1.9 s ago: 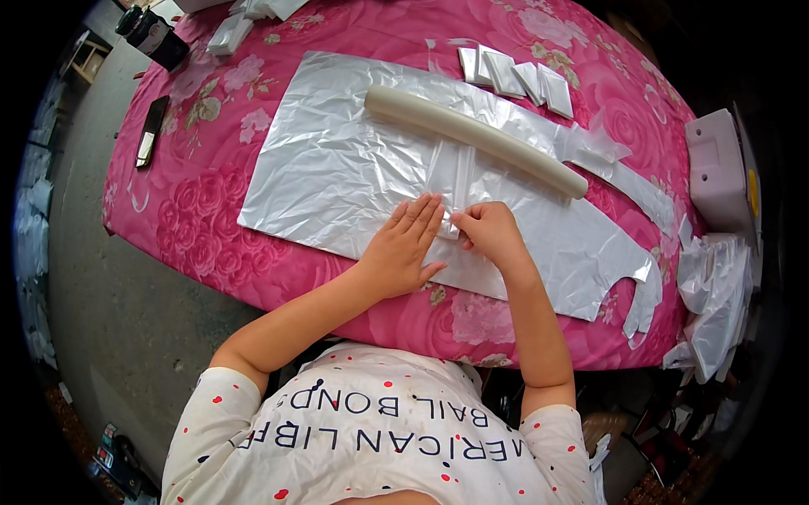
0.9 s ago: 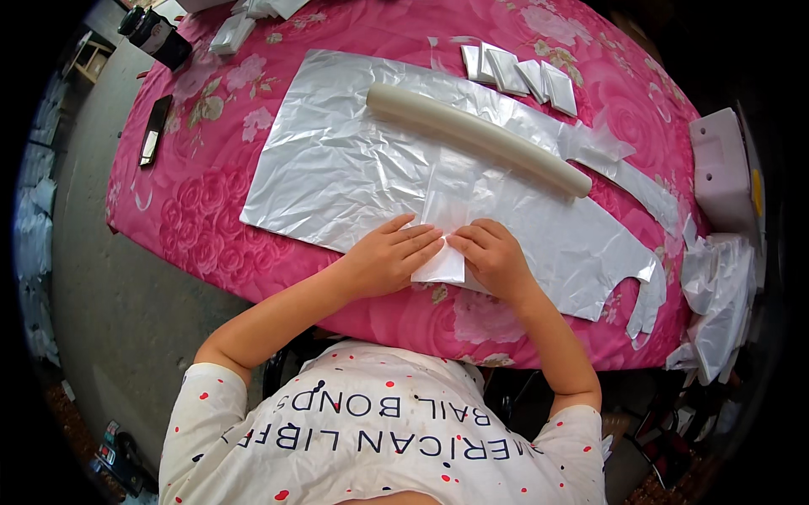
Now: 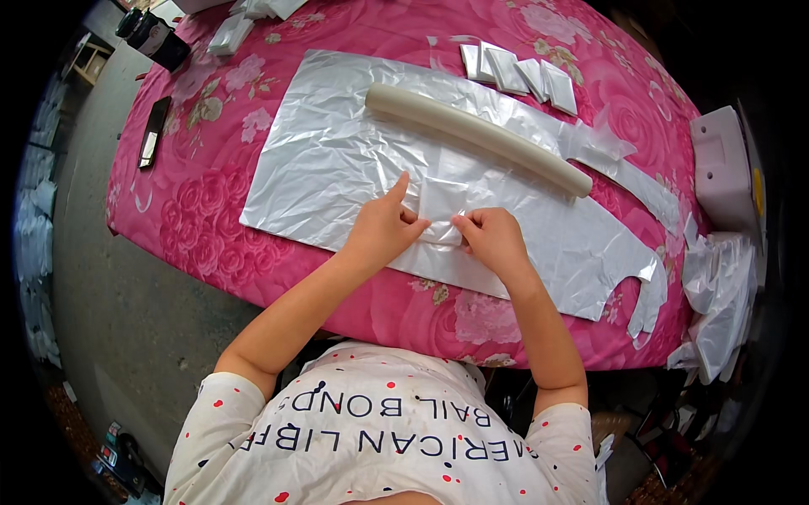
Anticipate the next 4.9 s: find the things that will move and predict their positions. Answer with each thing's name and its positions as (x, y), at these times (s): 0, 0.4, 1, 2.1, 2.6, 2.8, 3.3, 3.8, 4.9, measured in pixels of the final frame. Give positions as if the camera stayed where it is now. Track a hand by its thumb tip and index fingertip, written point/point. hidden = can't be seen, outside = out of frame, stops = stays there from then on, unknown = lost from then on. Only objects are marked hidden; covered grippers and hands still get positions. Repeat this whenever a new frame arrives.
cream plastic tube: (483, 133) (483, 133) (483, 133) (483, 133) (483, 133) (483, 133) (483, 133) (483, 133) (504, 218)
translucent white plastic apron: (441, 213) (442, 212) (440, 214) (388, 253) (563, 90) (511, 67) (492, 59) stops
translucent plastic scrap: (600, 145) (600, 145) (600, 145) (600, 145) (600, 145) (600, 145) (606, 145) (681, 225) hidden
folded white plastic packet: (559, 88) (559, 88) (559, 88) (559, 88) (552, 84) (526, 68) (517, 63) stops
left hand: (427, 223)/(403, 177) (466, 246)/(453, 181) (460, 249)/(443, 177) (329, 309)/(326, 287) (351, 253)/(355, 225) (358, 264)/(363, 237) (350, 274)/(352, 247) (340, 235)/(337, 202) (491, 285)/(506, 229)
right hand: (458, 219)/(461, 234) (457, 216)/(462, 232) (476, 241)/(487, 222) (405, 244)/(406, 237) (558, 94)/(577, 92) (509, 75)/(537, 69) (587, 127)/(611, 111) (672, 177)/(689, 192) (606, 255)/(620, 238)

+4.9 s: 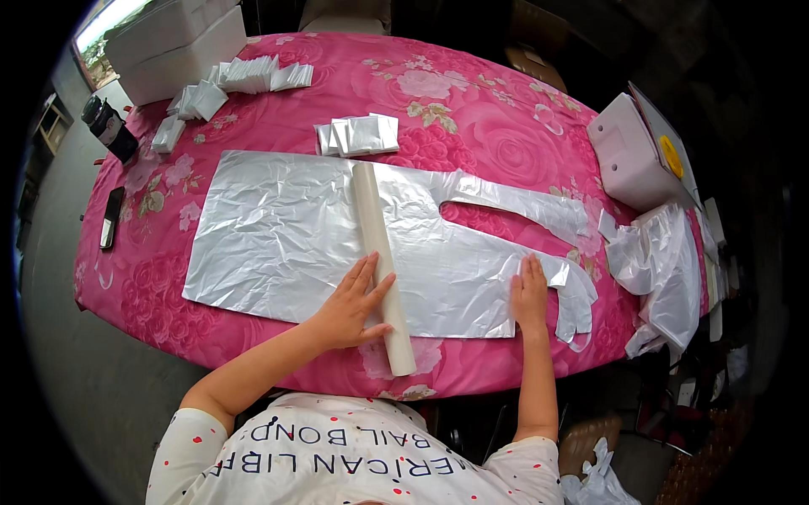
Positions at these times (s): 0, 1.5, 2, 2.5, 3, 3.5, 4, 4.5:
cream plastic tube: (380, 265) (423, 286) (414, 282) stops
translucent white plastic apron: (348, 240) (344, 259) (348, 267) (343, 247) (337, 244) (335, 244) (338, 246) (344, 226)
left hand: (392, 327)/(393, 276) (246, 256)/(249, 257) (363, 303)/(348, 305) (256, 245)/(248, 247) (402, 293)/(409, 260) (401, 296)/(405, 261) (402, 299)/(408, 262) (407, 301)/(410, 262)
right hand: (515, 277)/(526, 258) (407, 368)/(429, 365) (347, 316)/(355, 312) (578, 300)/(580, 299) (400, 373)/(423, 364) (432, 203)/(422, 215) (596, 208)/(593, 195) (291, 196)/(290, 174)

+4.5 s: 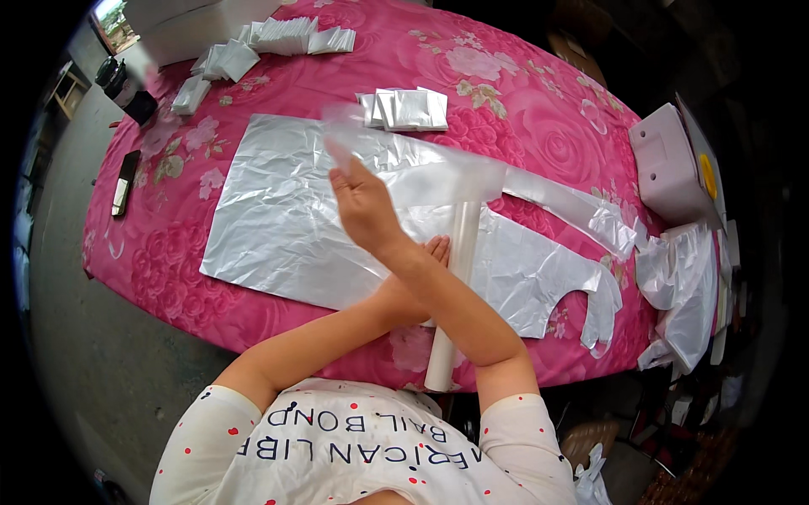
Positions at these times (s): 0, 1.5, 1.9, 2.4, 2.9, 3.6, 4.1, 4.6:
cream plastic tube: (459, 278) (269, 234) (233, 223) (261, 227) (310, 266) (296, 329) (284, 375) (341, 268)
translucent white plastic apron: (379, 202) (282, 208) (246, 195) (280, 186) (332, 228) (326, 295) (419, 238) (384, 242)
left hand: (443, 290)/(449, 250) (218, 233)/(233, 225) (247, 308)/(210, 277) (262, 325)/(300, 313) (291, 314)/(304, 322) (290, 380)/(292, 375) (245, 414)/(259, 402) (344, 323)/(356, 287)
right hand: (332, 170)/(331, 144) (268, 300)/(256, 270) (221, 234)/(215, 201) (255, 191)/(269, 184) (300, 245)/(307, 235) (369, 230)/(377, 237) (479, 176)/(484, 185) (416, 177)/(422, 182)

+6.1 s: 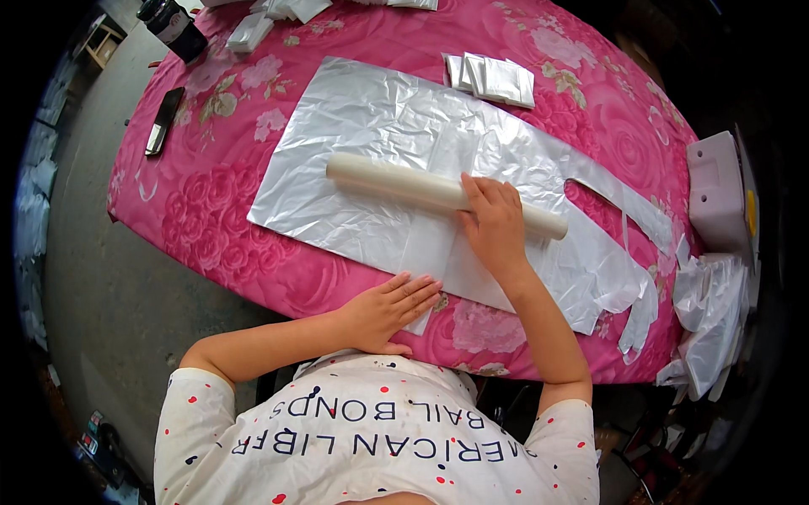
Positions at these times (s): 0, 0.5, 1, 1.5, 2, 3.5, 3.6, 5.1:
cream plastic tube: (447, 194) (465, 151) stops
translucent white plastic apron: (436, 227) (429, 237) (429, 242) (444, 197) (442, 196) (453, 224) (454, 224) (444, 140)
left hand: (411, 353)/(436, 297) (386, 327)/(401, 315) (394, 291)/(424, 249) (423, 239)/(418, 189) (423, 256)/(434, 212) (457, 254)/(462, 198) (459, 257)/(461, 198) (356, 324)/(360, 302)
right hand: (465, 213)/(465, 175) (454, 257)/(434, 233) (440, 262)/(432, 241) (454, 226)/(453, 236) (451, 230)/(458, 197) (468, 225)/(466, 238) (468, 225)/(466, 238) (467, 138)/(466, 139)

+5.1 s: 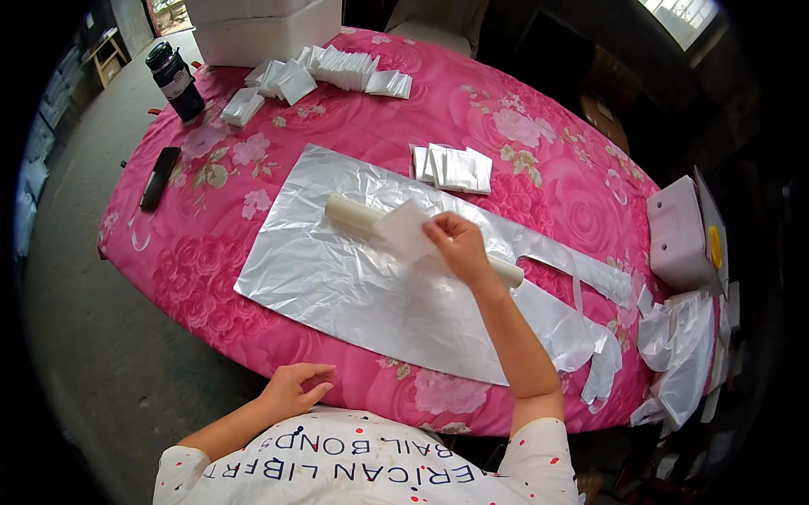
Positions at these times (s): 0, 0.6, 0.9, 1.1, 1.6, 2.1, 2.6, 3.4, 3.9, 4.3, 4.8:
cream plastic tube: (427, 240) (416, 244) (452, 285) (451, 307) (464, 333) (481, 329) (486, 330) stops
translucent white plastic apron: (407, 231) (479, 185) stops
translucent white plastic apron: (393, 270) (393, 270) (393, 270) (393, 270) (393, 270) (393, 270) (461, 291) (422, 287) (419, 277) (414, 271) (414, 271)
left hand: (328, 387)/(332, 369) (336, 384)/(343, 367) (388, 377)/(401, 359) (420, 377)/(438, 350) (451, 402)/(474, 358) (467, 387)/(488, 331) (472, 384)/(495, 333) (341, 281)/(342, 286) (364, 267)/(373, 244) (455, 340)/(477, 311) (456, 343)/(473, 311)
right hand: (428, 228)/(427, 228) (475, 280)/(487, 254) (465, 357)/(483, 333) (500, 353)/(523, 335) (638, 288)/(646, 289) (540, 339)/(561, 319) (600, 361)/(604, 358) (456, 396)/(479, 391) (447, 405)/(464, 405) (445, 404)/(462, 406) (525, 246)/(508, 250)

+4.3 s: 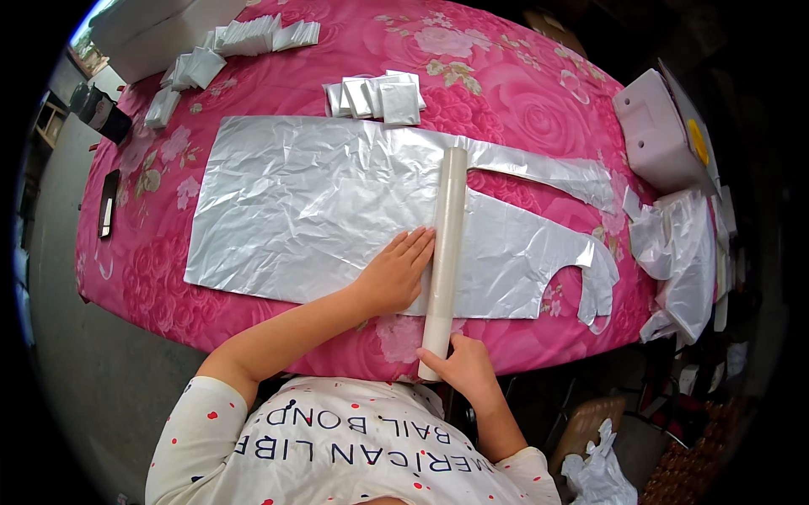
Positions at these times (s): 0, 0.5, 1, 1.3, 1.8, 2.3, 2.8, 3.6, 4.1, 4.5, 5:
cream plastic tube: (446, 264) (445, 263) (445, 263) (445, 263) (445, 263) (445, 263) (448, 263) (433, 260) (256, 246) (227, 231) (218, 228)
translucent white plastic apron: (354, 212) (355, 212) (351, 213) (353, 212) (365, 189) (341, 207) (347, 210) (347, 212) (278, 212) (245, 198) (229, 192)
left hand: (415, 276)/(432, 240) (418, 280)/(428, 240) (413, 281)/(428, 241) (414, 281)/(430, 239) (426, 280)/(434, 240) (421, 270)/(432, 233) (423, 158)/(442, 170) (281, 190)/(303, 192) (174, 289)/(189, 280) (239, 316)/(215, 288) (257, 330)/(236, 295)
right hand: (421, 350)/(444, 348) (472, 158)/(456, 167) (629, 175)/(625, 162) (650, 180)/(646, 167) (311, 190)/(304, 168) (267, 287)/(259, 228) (427, 310)/(461, 261) (416, 315)/(424, 254) (283, 281)/(268, 243) (218, 226)/(210, 192) (209, 223)/(235, 193)

